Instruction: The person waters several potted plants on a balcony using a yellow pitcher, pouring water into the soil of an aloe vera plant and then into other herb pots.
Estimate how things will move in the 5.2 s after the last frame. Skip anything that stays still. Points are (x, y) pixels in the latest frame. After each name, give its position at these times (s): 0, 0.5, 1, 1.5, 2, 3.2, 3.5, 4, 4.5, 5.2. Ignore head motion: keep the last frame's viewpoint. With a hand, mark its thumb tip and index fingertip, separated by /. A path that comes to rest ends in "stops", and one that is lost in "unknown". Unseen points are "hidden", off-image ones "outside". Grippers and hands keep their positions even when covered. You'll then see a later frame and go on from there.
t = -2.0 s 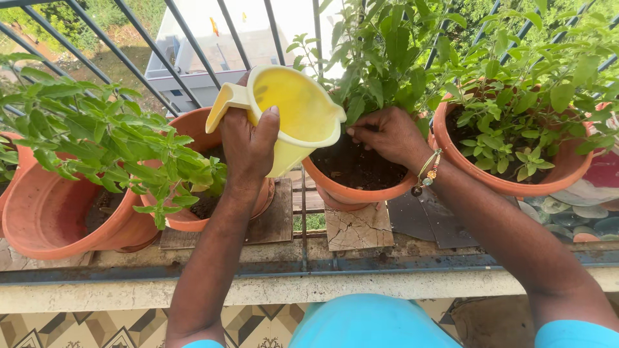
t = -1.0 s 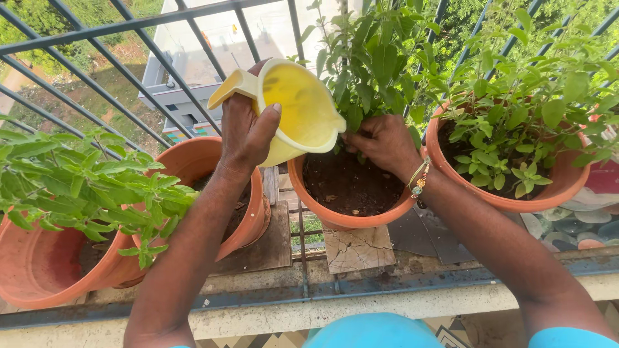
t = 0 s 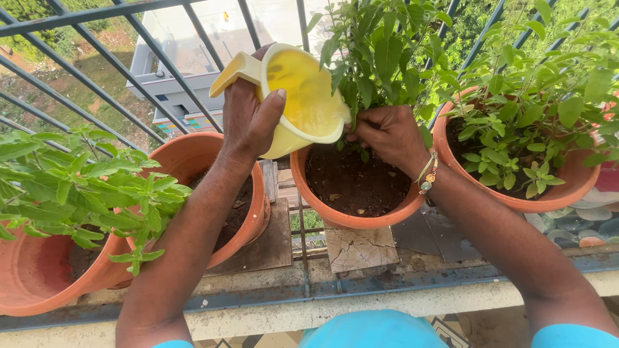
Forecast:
left hand: (282, 98)/(278, 50) (279, 109)/(267, 53) (283, 112)/(267, 56) (280, 118)/(262, 60) (282, 117)/(262, 59) (286, 119)/(265, 58) stops

